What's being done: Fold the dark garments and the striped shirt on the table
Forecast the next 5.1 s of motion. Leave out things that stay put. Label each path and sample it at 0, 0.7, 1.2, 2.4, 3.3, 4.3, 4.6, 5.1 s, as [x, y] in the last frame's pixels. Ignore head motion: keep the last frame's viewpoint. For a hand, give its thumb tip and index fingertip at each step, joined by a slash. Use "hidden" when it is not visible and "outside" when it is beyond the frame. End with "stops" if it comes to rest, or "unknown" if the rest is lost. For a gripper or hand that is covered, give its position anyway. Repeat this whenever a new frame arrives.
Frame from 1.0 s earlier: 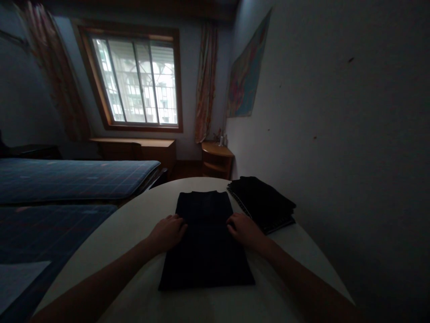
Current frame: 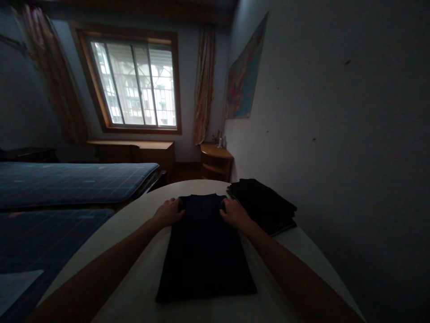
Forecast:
dark navy shirt: [204, 242] [205, 246] [206, 245] [205, 263] [203, 269] [203, 271] stops
left hand: [184, 211]/[181, 206] [186, 207]/[187, 204] [185, 205]/[187, 204] [164, 258]/[175, 254] [166, 301]/[174, 288] [196, 246]/[197, 228] [189, 244]/[190, 230] [181, 240]/[183, 237]
right hand: [221, 210]/[222, 206] [219, 204]/[219, 202] [219, 202]/[220, 201] [249, 263]/[238, 253] [246, 309]/[229, 281] [202, 252]/[201, 232] [218, 250]/[216, 233] [231, 243]/[227, 232]

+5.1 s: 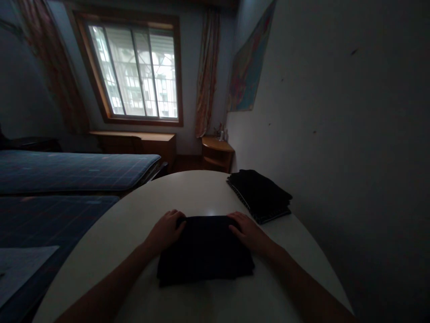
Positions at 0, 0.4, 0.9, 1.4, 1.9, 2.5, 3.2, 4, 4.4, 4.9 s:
dark navy shirt: [206, 249] [206, 253] [218, 264] [215, 264] [224, 258] [225, 257] [232, 234] [259, 175] [259, 189] [260, 188]
left hand: [184, 222]/[186, 220] [180, 221]/[181, 217] [183, 217]/[185, 211] [185, 229]/[189, 222] [188, 232]/[183, 232] [185, 236]/[183, 234] [202, 206]/[201, 206] [236, 163]/[235, 162] [235, 172]/[232, 170] [208, 210]/[209, 198]
right hand: [229, 226]/[226, 217] [231, 224]/[230, 223] [248, 254]/[251, 255] [224, 236]/[226, 236] [232, 229]/[236, 232] [251, 248]/[257, 254] [261, 225]/[252, 218] [287, 172]/[279, 168] [275, 179]/[274, 183] [252, 183]/[253, 179]

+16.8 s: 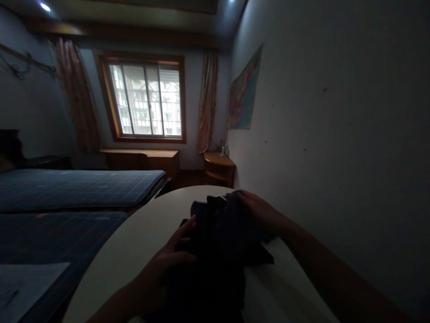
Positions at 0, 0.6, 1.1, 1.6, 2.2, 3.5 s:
dark navy shirt: [235, 226] [248, 232] [247, 238] [232, 248] [218, 259] [230, 233]
black garment: [205, 274] [206, 268] [207, 266] [208, 286] [208, 295] [209, 281]
left hand: [190, 270]/[202, 252] [189, 313]/[201, 290] [184, 316]/[198, 295] [199, 265]/[210, 233] [193, 278]/[204, 242] [208, 247]/[223, 233]
right hand: [236, 195]/[230, 200] [237, 256]/[226, 231] [254, 226]/[252, 229] [213, 257]/[198, 240] [231, 303]/[202, 230] [231, 193]/[230, 200]

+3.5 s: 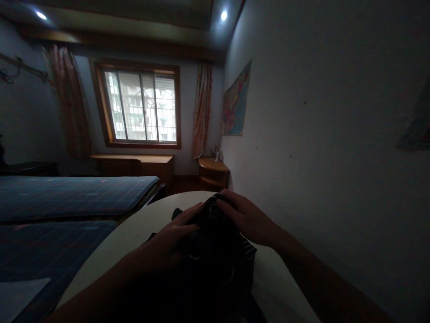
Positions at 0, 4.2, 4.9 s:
black garment: [195, 287] hidden [216, 177]
dark pinstriped shirt: [247, 260] hidden [161, 233]

